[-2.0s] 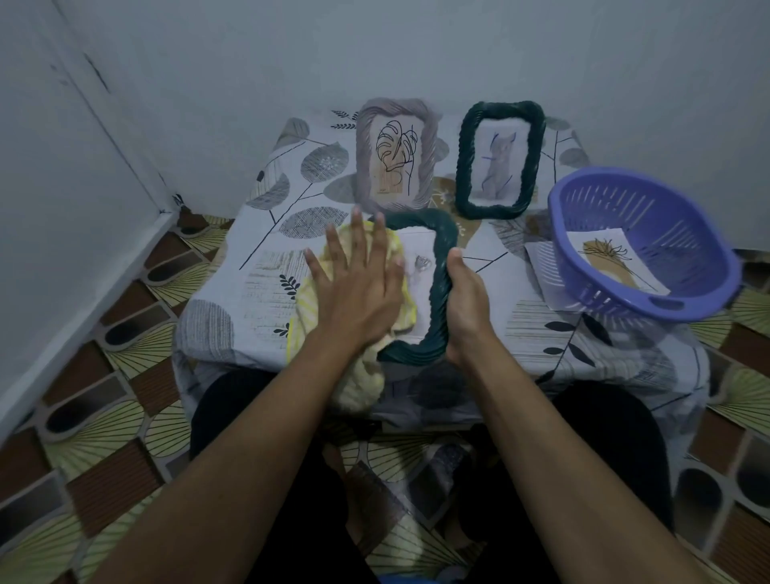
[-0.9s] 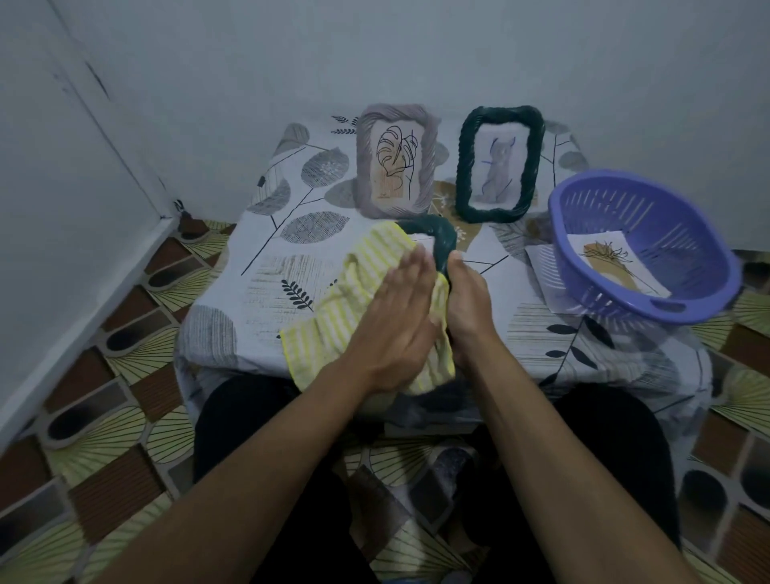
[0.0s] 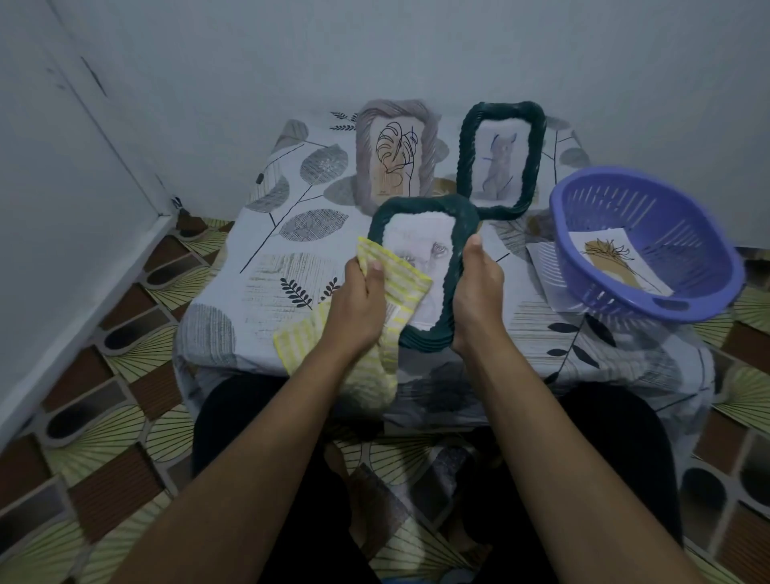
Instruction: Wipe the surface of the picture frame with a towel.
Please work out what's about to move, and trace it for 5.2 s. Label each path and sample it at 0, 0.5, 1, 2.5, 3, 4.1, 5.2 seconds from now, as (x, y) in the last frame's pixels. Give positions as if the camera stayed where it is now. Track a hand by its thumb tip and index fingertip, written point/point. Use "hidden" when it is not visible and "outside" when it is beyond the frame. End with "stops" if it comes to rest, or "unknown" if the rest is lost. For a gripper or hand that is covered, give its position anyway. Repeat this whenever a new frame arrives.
yellow striped towel: (375, 331) (386, 336) (344, 343) (354, 356) (361, 332) (358, 346) (285, 264)
green picture frame with rose drawing: (419, 272) (424, 239) (400, 282) (397, 274) (427, 264) (455, 274) (435, 262)
left hand: (377, 260)/(376, 268) (355, 251)/(364, 254) (337, 224)/(335, 266) (356, 232)/(326, 195) (427, 316)/(445, 275) (359, 296)/(351, 292) (278, 255)/(263, 217)
right hand: (472, 236)/(438, 244) (475, 238)/(460, 223) (473, 227)/(421, 243) (469, 246)/(427, 250) (486, 253)/(446, 258) (519, 263)/(482, 259) (503, 253)/(469, 247)

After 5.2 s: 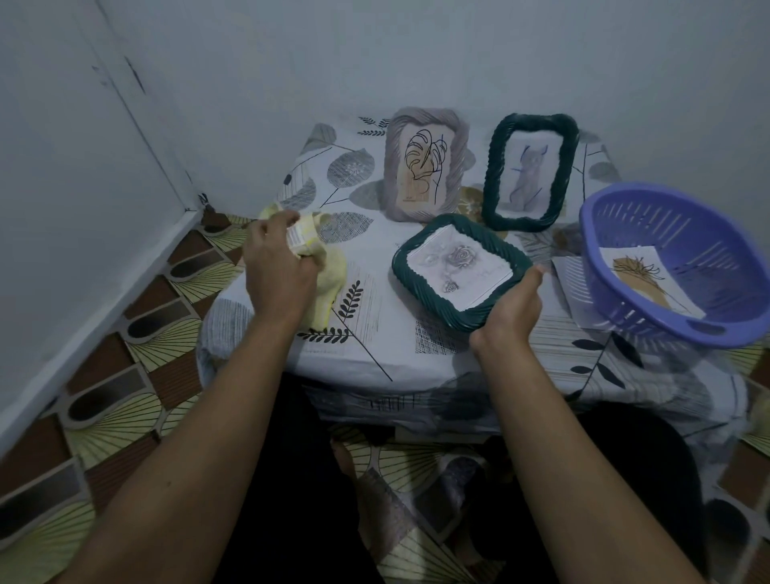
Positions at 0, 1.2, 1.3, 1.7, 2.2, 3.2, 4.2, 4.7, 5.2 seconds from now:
yellow striped towel: (313, 265) (295, 258) stops
green picture frame with rose drawing: (461, 271) (445, 280) (444, 281) (444, 249) (430, 265) (433, 252) (466, 246) (409, 230) (368, 193)
left hand: (305, 256)/(294, 217) (391, 303)/(398, 258) (394, 295)/(399, 265) (408, 271)/(399, 277) (405, 278)/(401, 274) (440, 273)/(401, 242) (420, 243)/(424, 256) (364, 239)/(355, 245) (318, 174)/(347, 194)
right hand: (531, 265)/(496, 258) (516, 269)/(483, 267) (511, 265)/(477, 265) (505, 265)/(490, 259) (463, 283)/(476, 263) (460, 276)/(478, 248) (447, 271)/(424, 271) (443, 238)/(433, 231) (409, 196)/(411, 183)

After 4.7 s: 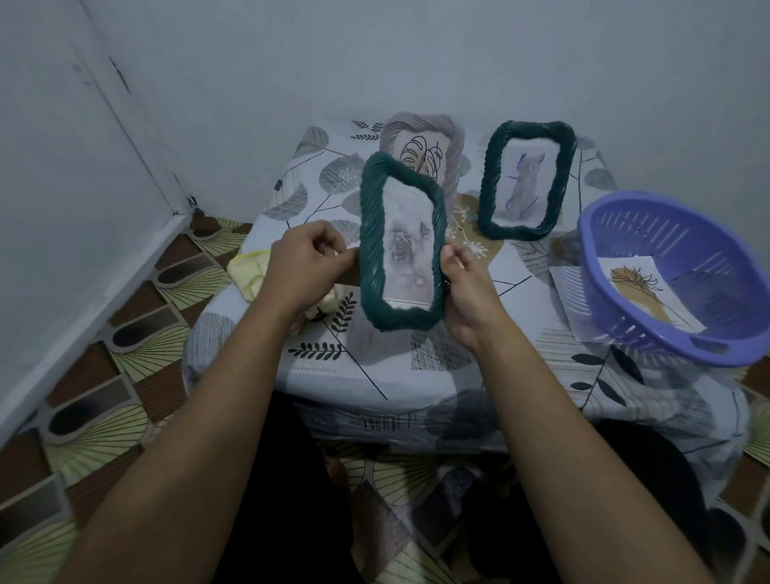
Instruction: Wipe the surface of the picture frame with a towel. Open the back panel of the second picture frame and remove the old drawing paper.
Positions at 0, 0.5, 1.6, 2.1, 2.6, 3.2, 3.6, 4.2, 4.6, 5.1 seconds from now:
green picture frame with rose drawing: (404, 242) (361, 203) (322, 172) stops
grey picture frame: (423, 154) (423, 154) (423, 154) (423, 154) (423, 154) (419, 169) (421, 169) (438, 216) (443, 251) (466, 232)
leaf drawing paper: (422, 157) (422, 157) (422, 157) (422, 157) (422, 157) (419, 170) (421, 170) (438, 216) (447, 248) hidden
left hand: (357, 252)/(347, 259) (309, 183)/(339, 202) (282, 155)/(314, 166) (273, 154)/(308, 170) (282, 156)/(277, 155) (408, 217)/(369, 173) (405, 205)/(372, 175) (404, 250)/(390, 220) (413, 278)/(409, 250) (427, 287)/(431, 271)
right hand: (438, 251)/(428, 242) (404, 206)/(406, 193) (348, 202)/(357, 172) (340, 205)/(338, 179) (353, 202)/(369, 185) (425, 210)/(457, 188) (432, 214)/(444, 190) (467, 264)/(470, 241) (472, 288)/(489, 262) (465, 224)/(473, 240)

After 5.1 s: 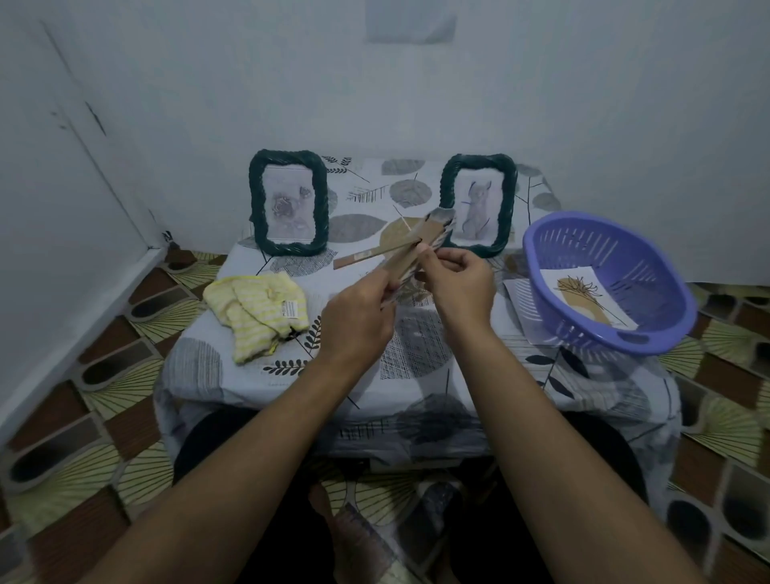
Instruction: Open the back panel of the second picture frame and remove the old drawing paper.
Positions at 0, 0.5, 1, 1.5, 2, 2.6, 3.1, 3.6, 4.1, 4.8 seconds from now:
grey picture frame: (421, 250) (419, 278) (407, 283) (405, 289) (415, 315) (414, 322) stops
brown cardboard back panel: (411, 250) (415, 275) (404, 283) (404, 289) (414, 315) (413, 322) stops
left hand: (390, 301)/(392, 286) (395, 280)/(393, 292) (366, 270)/(369, 295) (390, 271)/(376, 291) (408, 323)/(386, 321) (408, 323)/(375, 334) (411, 314)/(381, 278) (388, 281)/(385, 276) (390, 273)/(387, 279) (409, 313)/(363, 280)
right hand: (419, 243)/(428, 257) (440, 266)/(438, 267) (448, 261)/(449, 265) (426, 273)/(438, 270) (422, 321)/(453, 294) (427, 319)/(457, 298) (425, 319)/(426, 290) stops

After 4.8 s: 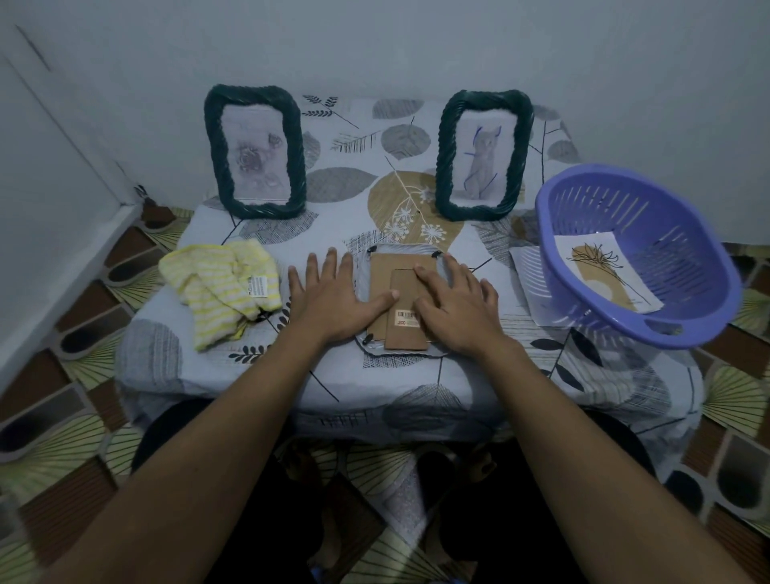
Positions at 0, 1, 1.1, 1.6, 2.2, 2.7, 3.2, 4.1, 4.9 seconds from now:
left hand: (397, 291)/(347, 248) (397, 291)/(347, 249) (397, 292)/(347, 250) (397, 292)/(347, 250) (378, 309)/(379, 286) (380, 359)/(369, 335) (378, 342)/(372, 325) (398, 298)/(353, 256) (396, 299)/(352, 257)
right hand: (417, 297)/(416, 263) (446, 249)/(441, 245) (448, 248)/(441, 245) (428, 275)/(442, 244) (416, 295)/(417, 265) (416, 295)/(416, 267) (416, 295)/(416, 267) (425, 294)/(424, 261) (443, 332)/(457, 313)

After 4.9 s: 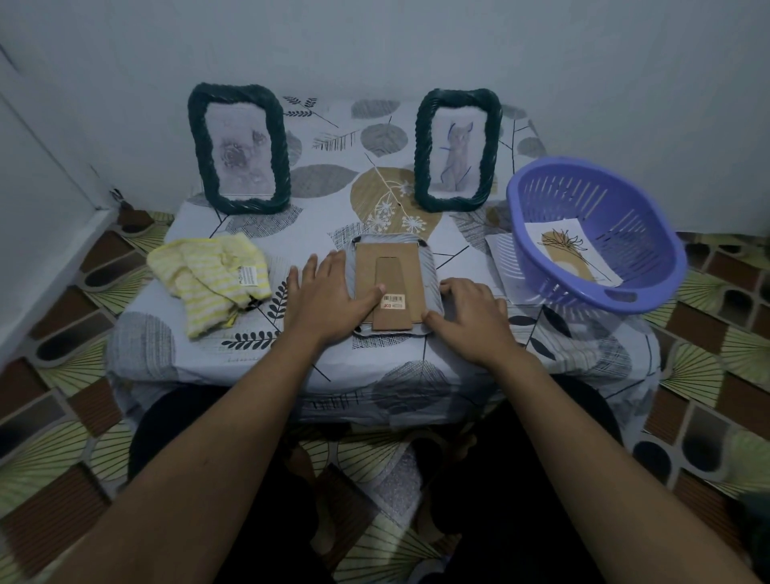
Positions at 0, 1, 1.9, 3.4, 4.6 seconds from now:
grey picture frame: (390, 285) (392, 285) (416, 286) stops
brown cardboard back panel: (390, 285) (391, 285) (414, 285) (326, 281) (313, 286)
left hand: (381, 283)/(338, 247) (387, 283)/(353, 262) (407, 282)/(376, 264) (322, 281)/(296, 266) (409, 280)/(389, 248)
right hand: (426, 311)/(439, 295) (423, 288)/(417, 280) (446, 278)/(437, 288) (360, 275)/(357, 268) (446, 281)/(449, 256)

